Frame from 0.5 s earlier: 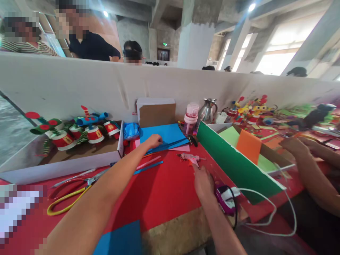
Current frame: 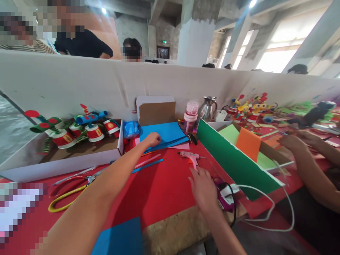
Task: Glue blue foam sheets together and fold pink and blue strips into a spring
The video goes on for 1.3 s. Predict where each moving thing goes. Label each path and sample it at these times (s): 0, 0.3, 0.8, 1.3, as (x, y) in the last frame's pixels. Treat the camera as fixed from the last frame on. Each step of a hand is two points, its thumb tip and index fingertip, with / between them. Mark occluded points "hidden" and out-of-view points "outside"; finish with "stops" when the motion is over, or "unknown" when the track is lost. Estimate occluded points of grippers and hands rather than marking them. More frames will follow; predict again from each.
left hand: (158, 141)/(159, 143) (154, 144)/(155, 144) (149, 146)/(150, 149) (154, 142)/(158, 143)
right hand: (193, 176)/(190, 168) (190, 193)/(185, 187) (215, 224)/(207, 218) (232, 239)/(228, 242)

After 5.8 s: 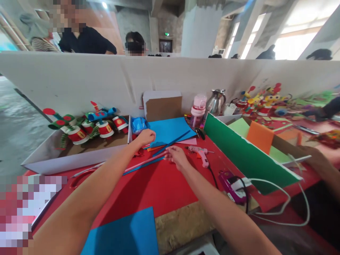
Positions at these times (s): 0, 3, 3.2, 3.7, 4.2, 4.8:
blue foam sheet: (170, 130) (163, 131) (164, 130) (163, 129) (160, 130) (160, 130)
left hand: (152, 138)/(156, 141) (184, 130)/(183, 132) (182, 127)/(180, 129) (178, 133)/(179, 133) (178, 123)/(172, 129) (178, 125)/(171, 130)
right hand: (166, 147)/(167, 148) (217, 228)/(204, 227) (199, 180)/(190, 180) (176, 125)/(183, 120) (173, 136)/(173, 124) (173, 135)/(174, 125)

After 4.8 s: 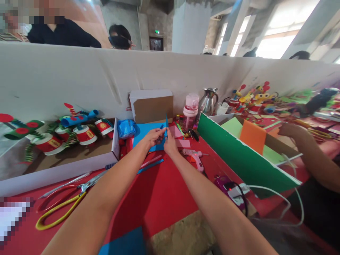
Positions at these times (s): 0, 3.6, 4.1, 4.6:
blue foam sheet: (150, 133) (158, 135) (154, 131) (150, 147)
right hand: (165, 138)/(166, 127) (171, 140)/(174, 137) (174, 127)/(175, 124) (166, 224)/(143, 189)

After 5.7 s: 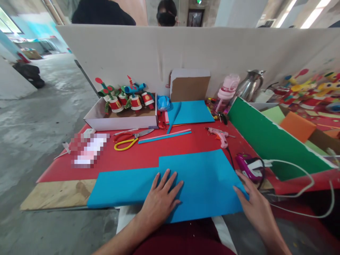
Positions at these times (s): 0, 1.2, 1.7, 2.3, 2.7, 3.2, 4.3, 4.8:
pink hot glue gun: (220, 134) (220, 134) (220, 134) (220, 134) (220, 134) (220, 134) (205, 166) (192, 165)
blue foam sheet: (201, 185) (198, 189) (197, 186) (197, 189) (185, 200) (177, 226) (171, 217) (175, 214)
left hand: (180, 200)/(184, 183) (172, 204)/(180, 181) (174, 205)/(180, 180) (170, 192)/(171, 170) (154, 194)/(157, 196) (142, 220)/(148, 228) (144, 227)/(147, 229) (144, 225)/(151, 225)
right hand: (235, 185)/(235, 173) (193, 207)/(190, 171) (232, 187)/(232, 172) (227, 169)/(230, 173) (253, 196)/(240, 199) (279, 164)/(272, 170) (203, 172)/(199, 177) (193, 171)/(189, 168)

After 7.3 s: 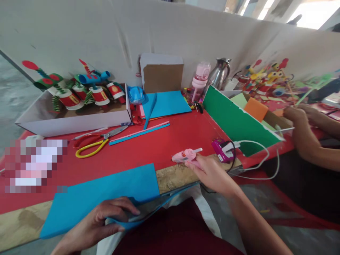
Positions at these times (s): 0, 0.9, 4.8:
pink hot glue gun: (186, 156) (175, 156) (216, 148)
left hand: (125, 231)/(128, 229) (125, 231)/(129, 228) (124, 226)/(130, 219)
right hand: (187, 163)/(180, 158) (177, 162)/(172, 160) (216, 155)/(213, 150)

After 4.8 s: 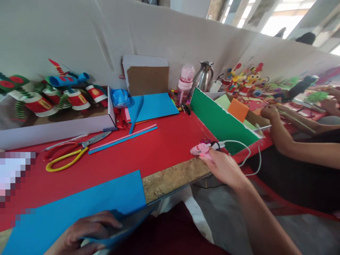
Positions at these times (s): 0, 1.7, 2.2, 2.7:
pink hot glue gun: (202, 149) (194, 153) (196, 119) hidden
right hand: (202, 157)/(199, 152) (196, 158)/(191, 153) (191, 125)/(193, 128) unknown

